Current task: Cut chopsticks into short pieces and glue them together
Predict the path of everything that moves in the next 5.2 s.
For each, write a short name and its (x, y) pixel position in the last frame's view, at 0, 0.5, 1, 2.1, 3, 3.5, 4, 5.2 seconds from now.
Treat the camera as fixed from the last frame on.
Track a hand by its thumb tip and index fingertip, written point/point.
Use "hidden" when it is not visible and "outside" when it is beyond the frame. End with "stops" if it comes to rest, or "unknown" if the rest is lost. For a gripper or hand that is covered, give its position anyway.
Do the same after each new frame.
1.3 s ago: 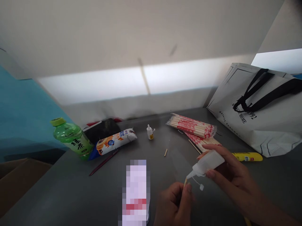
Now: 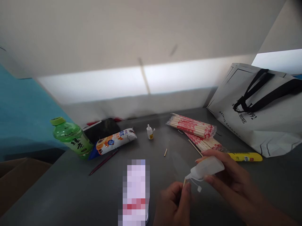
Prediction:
translucent glue bottle with tethered cap: (207, 168) (209, 168) (208, 162) (202, 161) (206, 160) (209, 162) (210, 164) (204, 161)
left hand: (191, 182)/(193, 204) (191, 182)/(192, 204) (191, 183)/(194, 204) (189, 183)/(194, 204) (192, 187)/(197, 207) (194, 186)/(200, 204) (193, 186)/(197, 204) (190, 185)/(196, 202)
right hand: (208, 179)/(203, 157) (209, 178)/(207, 156) (208, 167)/(206, 148) (206, 157)/(200, 150) (210, 156)/(204, 147) (211, 163)/(207, 148) (212, 166)/(208, 151) (208, 161)/(202, 146)

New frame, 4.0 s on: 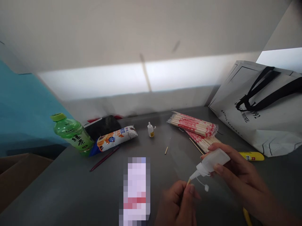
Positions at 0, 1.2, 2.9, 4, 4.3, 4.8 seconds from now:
translucent glue bottle with tethered cap: (212, 163) (206, 159) (211, 157) (209, 163) (209, 164) (210, 166)
right hand: (215, 164)/(210, 149) (210, 159)/(204, 144) (210, 158)/(207, 150) (212, 168)/(208, 152) (212, 168)/(207, 154) (213, 170)/(207, 154)

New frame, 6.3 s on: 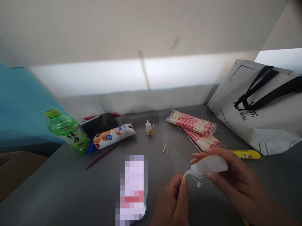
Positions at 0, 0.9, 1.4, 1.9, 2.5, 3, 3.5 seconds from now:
translucent glue bottle with tethered cap: (208, 166) (209, 159) hidden hidden (176, 138) (177, 140) (178, 140)
left hand: (189, 176)/(188, 198) (189, 177)/(188, 199) (190, 177)/(187, 199) (193, 182)/(197, 200) (193, 183)/(195, 201) (193, 183)/(196, 200) (189, 180)/(188, 202)
right hand: (209, 174)/(206, 153) (212, 163)/(207, 151) unknown

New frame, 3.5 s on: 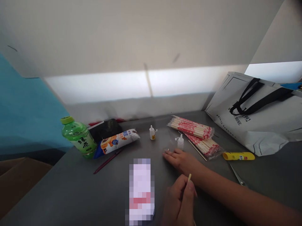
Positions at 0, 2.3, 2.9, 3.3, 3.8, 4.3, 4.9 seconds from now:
long wooden chopstick: (189, 178) (182, 170) (182, 172) (183, 172) (181, 169) (187, 174) (187, 175)
short chopstick piece: (168, 150) (192, 176) (191, 177) (192, 176) (193, 171) (191, 171) (190, 171)
left hand: (194, 178)/(194, 199) (186, 170)/(191, 179) (188, 171)/(192, 179) (189, 171)/(191, 176) (186, 169)/(192, 178) (194, 174)/(197, 180) (196, 176)/(199, 182)
right hand: (172, 162)/(163, 159) (195, 176)/(197, 182) (194, 177)/(196, 182) (194, 175)/(196, 180) (197, 171)/(195, 171) (196, 177)/(195, 178) (195, 178)/(194, 179)

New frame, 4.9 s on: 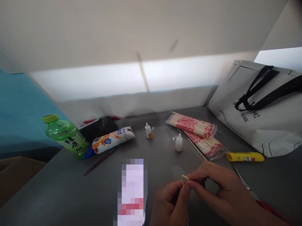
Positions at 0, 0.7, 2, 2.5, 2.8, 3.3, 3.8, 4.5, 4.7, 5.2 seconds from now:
long wooden chopstick: (183, 181) (183, 181) (185, 184) (186, 187) (185, 185) (181, 189) (182, 186) (183, 177) stops
short chopstick piece: (186, 177) (185, 176) (189, 180) (188, 184) (190, 181) (184, 175) (186, 179) (177, 172) (182, 170) (182, 170)
left hand: (192, 183)/(197, 188) (192, 180)/(197, 196) (194, 183)/(197, 187) (194, 184)/(198, 188) (195, 184)/(198, 189) (184, 175)/(192, 176) (186, 177)/(188, 170) (186, 181)/(187, 170) stops
right hand: (192, 185)/(190, 186) (188, 181)/(188, 183) (189, 186)/(187, 186) (191, 186)/(188, 190) (190, 186)/(185, 180) (185, 189)/(181, 190) (183, 184)/(178, 186) (182, 183)/(179, 190) (186, 185)/(183, 191) (187, 180)/(185, 194)

